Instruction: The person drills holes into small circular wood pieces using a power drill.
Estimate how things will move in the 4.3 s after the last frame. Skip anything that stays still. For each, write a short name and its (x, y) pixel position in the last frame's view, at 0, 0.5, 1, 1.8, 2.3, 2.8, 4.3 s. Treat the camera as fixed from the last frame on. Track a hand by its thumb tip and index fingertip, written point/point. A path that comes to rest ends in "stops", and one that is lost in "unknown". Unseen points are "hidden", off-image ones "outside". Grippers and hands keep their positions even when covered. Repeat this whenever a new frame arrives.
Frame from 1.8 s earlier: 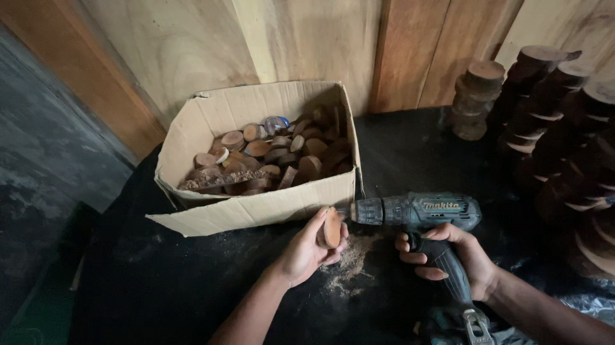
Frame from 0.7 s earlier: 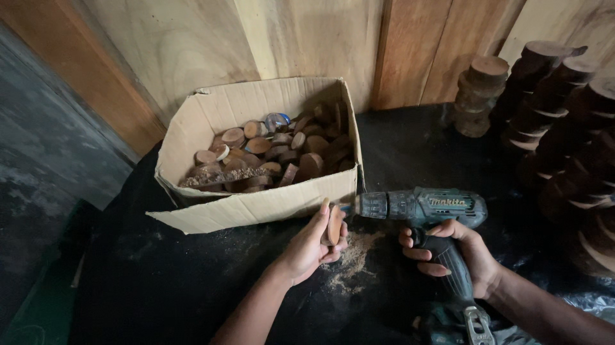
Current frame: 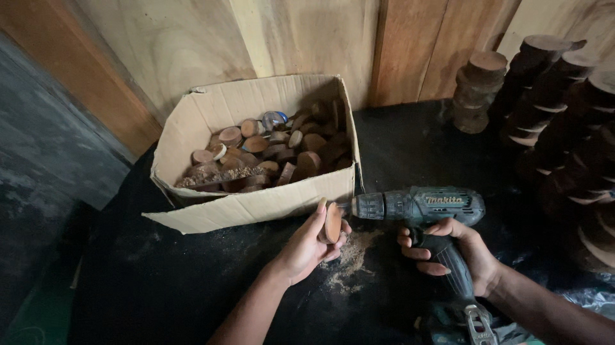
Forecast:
left hand: (323, 204)/(345, 216) (328, 209)/(339, 220) (328, 210)/(339, 225) (323, 209)/(340, 229) (326, 209)/(341, 226) (327, 209)/(339, 226) (333, 212)/(339, 227)

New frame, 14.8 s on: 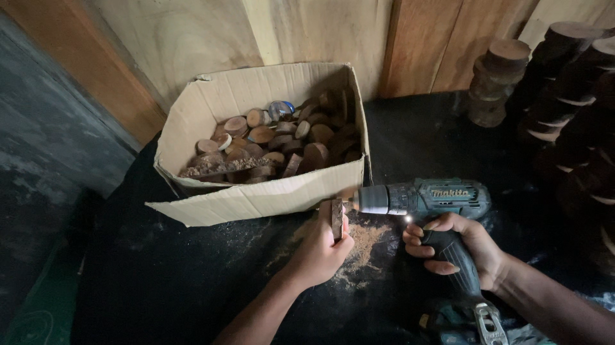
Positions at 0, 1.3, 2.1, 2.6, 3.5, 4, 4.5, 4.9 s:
teal Makita cordless drill: (439, 202) (436, 204) (436, 202) (440, 203) (445, 203) (446, 203) (456, 201) (452, 201)
left hand: (345, 237)/(344, 228) (348, 238)/(347, 226) (346, 232)/(349, 210) (343, 230)/(339, 210) (341, 231)/(339, 213) (341, 230)/(337, 217) (343, 230)/(339, 223) (354, 226)/(340, 223)
right hand: (432, 226)/(422, 237) (429, 229)/(420, 239) (429, 227)/(420, 238) (431, 228)/(422, 238) (437, 227)/(426, 238) (439, 227)/(426, 239) (450, 225)/(428, 229) (446, 221)/(424, 229)

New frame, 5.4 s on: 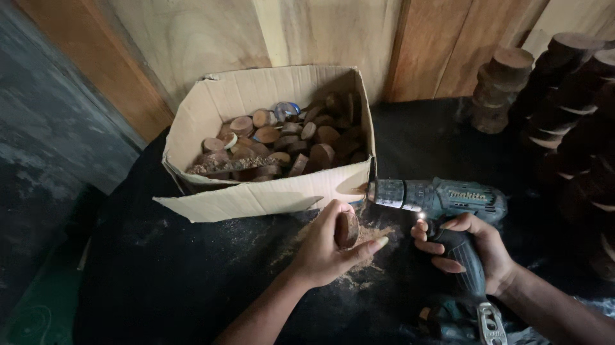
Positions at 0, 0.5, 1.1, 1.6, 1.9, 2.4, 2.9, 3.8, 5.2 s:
teal Makita cordless drill: (455, 205) (452, 205) (449, 204) (449, 206) (449, 206) (449, 205) (449, 205) (440, 209) (422, 220)
small round wood slice: (346, 229) (342, 226) (343, 221) (355, 230) (346, 232) (349, 235) (340, 226) (312, 218) (318, 220)
left hand: (378, 243)/(352, 230) (356, 224)/(348, 235) (362, 238)/(355, 225) (357, 224)/(373, 216) (345, 209)/(362, 231) (379, 249)/(362, 218) (355, 218)/(344, 216) (291, 189)/(327, 212) (305, 188)/(336, 209)
right hand: (448, 226)/(424, 229) (444, 225)/(422, 232) (443, 226)/(418, 232) (442, 227)/(416, 231) (441, 228)/(418, 234) (440, 227)/(417, 233) (442, 226)/(419, 230) (439, 231)/(415, 237) (413, 232)/(422, 256)

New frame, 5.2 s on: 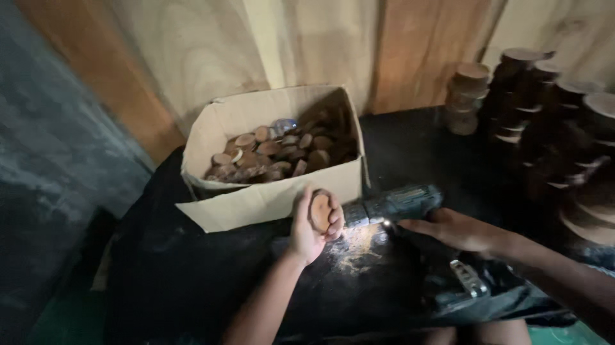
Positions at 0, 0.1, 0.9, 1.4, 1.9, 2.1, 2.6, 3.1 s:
small round wood slice: (320, 211) (328, 211) (341, 213) (488, 55) (475, 62) (471, 60) (478, 61) (478, 61)
left hand: (308, 187)/(335, 204) (314, 190)/(340, 203) (341, 231)/(350, 202) (294, 188)/(326, 184) (295, 191)/(324, 189) (295, 190)/(325, 190) (299, 191)/(327, 191) (321, 195)/(336, 202)
right hand: (402, 217)/(411, 239) (410, 219)/(433, 233) (343, 231)/(343, 195) (470, 58)/(477, 55) (464, 70)/(465, 74) (454, 73)/(466, 64) (413, 197)/(463, 216) (411, 230)/(445, 242)

